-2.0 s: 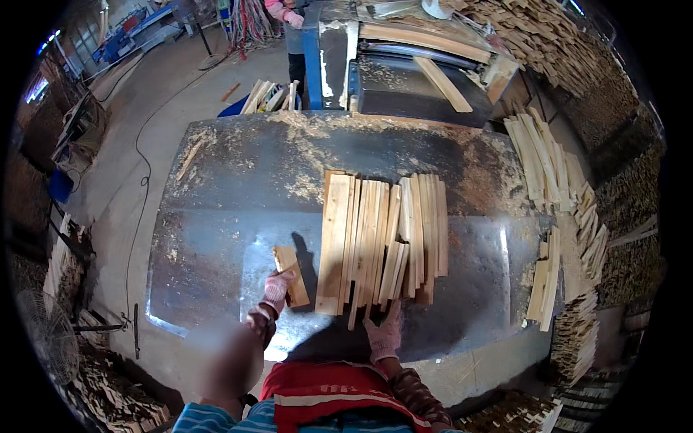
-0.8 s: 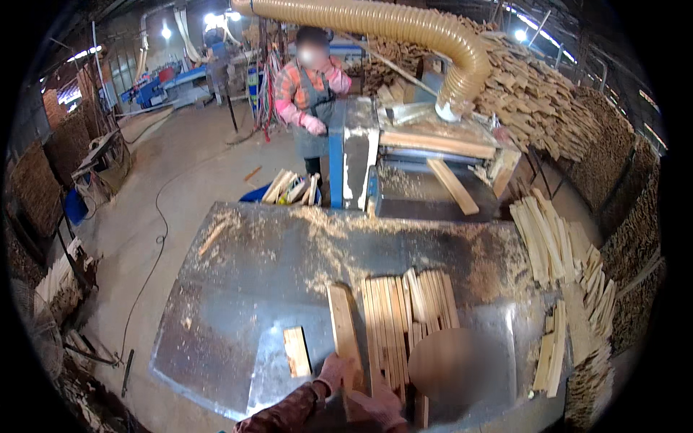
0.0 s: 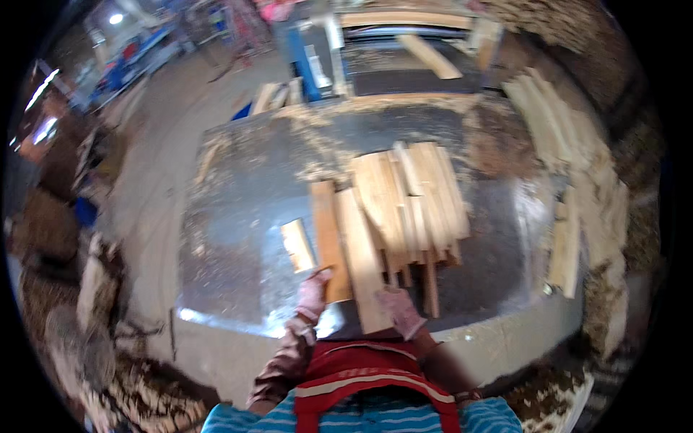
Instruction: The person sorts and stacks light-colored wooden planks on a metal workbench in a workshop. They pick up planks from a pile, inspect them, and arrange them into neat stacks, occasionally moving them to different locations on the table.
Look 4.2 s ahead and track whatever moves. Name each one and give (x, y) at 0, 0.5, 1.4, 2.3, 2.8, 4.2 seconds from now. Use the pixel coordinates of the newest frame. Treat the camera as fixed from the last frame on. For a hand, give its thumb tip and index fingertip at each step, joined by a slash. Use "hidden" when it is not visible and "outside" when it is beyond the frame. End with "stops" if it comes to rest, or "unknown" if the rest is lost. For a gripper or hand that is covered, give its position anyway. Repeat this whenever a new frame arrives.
tan wooden plank: (328, 240) (265, 233) (236, 267) hidden hidden hidden
pale wide plank: (363, 258) (321, 229) (229, 262) stops
wide light plank: hidden hidden (375, 207) (333, 230) (311, 228) (303, 232)
knotted wooden plank: hidden hidden (386, 209) (363, 223) (364, 225) (354, 229)
left hand: (338, 270)/(343, 266) (270, 259)/(286, 256) (229, 293)/(229, 293) (327, 259)/(334, 258) (305, 255)/(311, 247) (304, 264)/(308, 258)
right hand: (385, 295)/(378, 293) (333, 268)/(329, 264) (371, 266)/(388, 245) (343, 268)/(342, 266) (357, 265)/(364, 254) (354, 287)/(369, 266)

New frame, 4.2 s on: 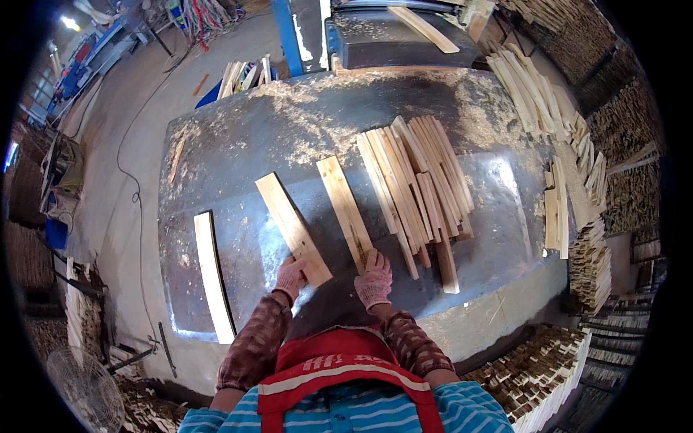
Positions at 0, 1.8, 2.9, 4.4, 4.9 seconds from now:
wide light plank: (292, 227) (324, 219) (320, 205) stops
knotted wooden plank: (346, 213) (449, 163) hidden hidden hidden
long tan plank: hidden (363, 213) (365, 251) hidden hidden
bunch of light planks: hidden (373, 205) (363, 219) (356, 221) (356, 218)
left hand: (302, 262)/(304, 254) (333, 259)/(311, 256) (367, 247)/(365, 241) (311, 245)/(329, 240) (353, 246)/(353, 237)
right hand: (361, 275)/(373, 250) (487, 218)/(483, 207) (413, 244)/(407, 226) (382, 239)/(363, 245) (370, 244)/(364, 245)

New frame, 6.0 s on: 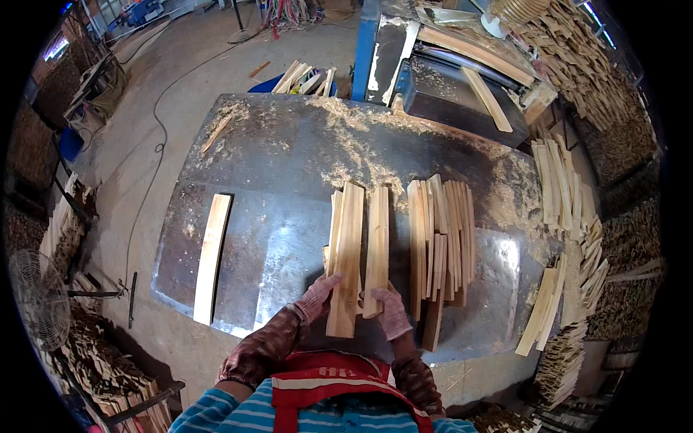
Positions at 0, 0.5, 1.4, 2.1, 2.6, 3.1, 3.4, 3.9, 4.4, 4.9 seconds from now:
bunch of light planks: (357, 255) (356, 251) (342, 237) (271, 259) (276, 258) (213, 255) (217, 255) (213, 260) stops
small bunch of light planks: hidden hidden (415, 244) (415, 240) (400, 241) (393, 246) (397, 234) (378, 259) (357, 228) (229, 256)
pair of short tan planks: hidden hidden hidden hidden hidden hidden hidden hidden (428, 241) (413, 231)
left hand: (342, 276)/(346, 274) (333, 272)/(338, 269) (328, 278)/(326, 269) (270, 285)/(261, 277) (275, 287)/(264, 283) (215, 287)/(189, 277) (221, 279)/(193, 264) (371, 284)/(363, 265) (356, 271)/(350, 258) (241, 290)/(235, 290)
right hand: (371, 293)/(371, 279) (374, 291)/(362, 286) (353, 300)/(365, 280) (400, 296)/(420, 283) (389, 294)/(410, 276) (395, 293)/(413, 275) (385, 290)/(412, 272) (382, 295)/(371, 292) (359, 298)/(375, 277) (394, 288)/(415, 272)

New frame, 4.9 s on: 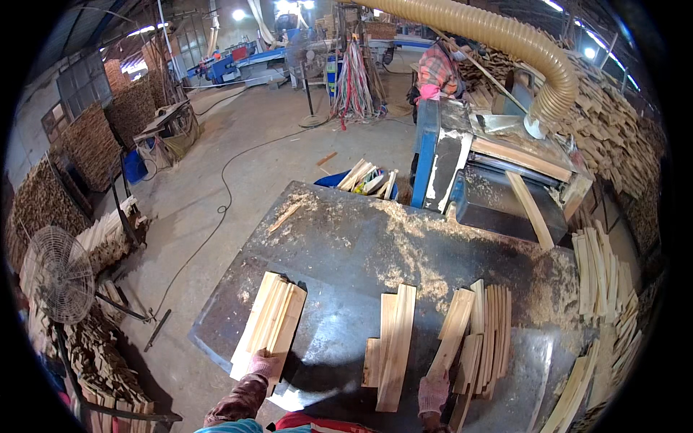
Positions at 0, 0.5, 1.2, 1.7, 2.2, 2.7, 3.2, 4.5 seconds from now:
pair of short tan planks: (453, 330) (455, 325) (402, 334) (354, 342) (288, 339) (292, 347) stops
short tan board: hidden hidden (449, 309) (453, 357) (428, 354) (518, 413) hidden (578, 369)
long pale plank: (531, 209) (531, 209) (531, 209) (531, 209) (531, 209) (531, 209) (531, 209) (554, 335)
long dark-streaked plank: hidden hidden (508, 196) (508, 196) (508, 196) (508, 196) (508, 196) (508, 226)
left hand: (280, 359)/(274, 357) (300, 349)/(293, 337) (392, 333)/(402, 343) (346, 350)/(345, 348) (289, 359)/(273, 338) (425, 376)/(423, 357) (463, 362)/(450, 360) (494, 264)/(492, 263)
right hand: (426, 380)/(449, 367) (434, 358)/(447, 352) (435, 334)/(449, 326) (421, 378)/(443, 370) (412, 382)/(433, 371) (502, 389)/(516, 382) (556, 393)/(566, 387) (508, 396)/(524, 386)

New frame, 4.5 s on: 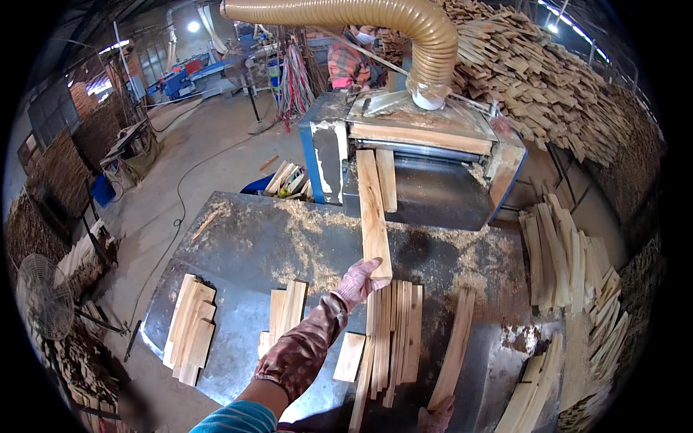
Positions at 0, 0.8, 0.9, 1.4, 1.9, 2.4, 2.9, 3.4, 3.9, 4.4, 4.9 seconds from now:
long pale plank: (455, 346) (449, 375) (439, 378) (380, 354) (297, 341) (309, 317) (278, 299) (282, 313) (284, 352) (289, 333) (291, 327)
long dark-streaked plank: (374, 216) (338, 340) (329, 340) (276, 331) (252, 326) (268, 328) (261, 290) (261, 316) hidden hidden hidden
long whitish plank: (387, 180) (387, 180) (387, 180) (387, 180) (387, 180) (387, 180) (394, 210) (351, 315) (304, 317) (226, 289) (260, 213)
left hand: (374, 258)/(381, 257) (308, 375)/(316, 375) (301, 374)/(306, 370) (276, 382)/(281, 370) (263, 382)/(271, 372) (278, 375)/(283, 365) (266, 341)/(278, 328) (269, 361)/(280, 345) (261, 362)/(265, 355) (182, 292)/(188, 292) (245, 258)/(249, 257)
right hand: (427, 404)/(451, 394) (428, 410)/(424, 403) (424, 409)/(416, 398) (349, 425)/(354, 408) (297, 408)/(297, 395) (294, 387)/(305, 378) (365, 276)/(391, 258) (329, 386)/(358, 373) (308, 398)/(328, 379) (281, 369)/(305, 351) (294, 366)/(302, 354)

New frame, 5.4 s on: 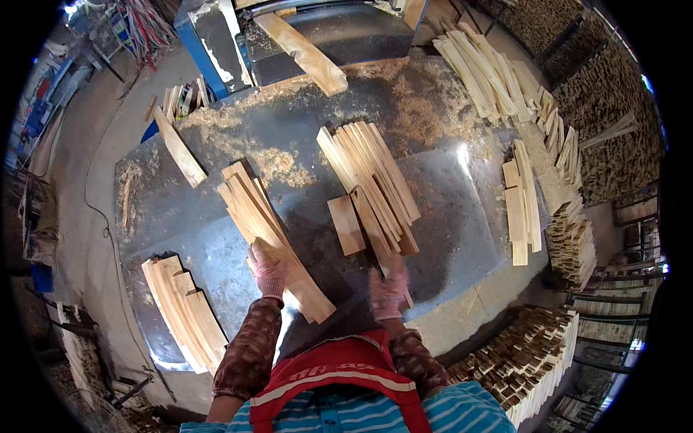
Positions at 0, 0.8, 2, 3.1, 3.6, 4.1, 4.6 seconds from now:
short wide wooden block: (346, 225) (341, 222) (282, 264) hidden hidden hidden hidden
long pale plank: (273, 240) (262, 223) (262, 223) hidden hidden hidden hidden
wide brownish plank: (379, 244) (307, 258) (209, 279) (282, 260) stops
long notched knotty plank: (303, 52) (303, 52) (303, 52) (279, 105) (262, 152) (174, 184) (142, 110)
long striped plank: hidden (287, 38) (287, 38) (287, 38) (287, 38) (276, 78) (253, 110)
left hand: (283, 261)/(256, 240) (310, 278)/(322, 267) (225, 281)/(228, 264) (259, 258)/(255, 258) (266, 198)/(269, 192) (157, 198)/(161, 200) (251, 171)/(256, 164)
right hand: (375, 266)/(385, 255) (336, 246)/(353, 218) (297, 284)/(295, 259) (309, 169)/(313, 168) (302, 215)/(297, 211) (305, 165)/(327, 138) (282, 179)/(282, 177)

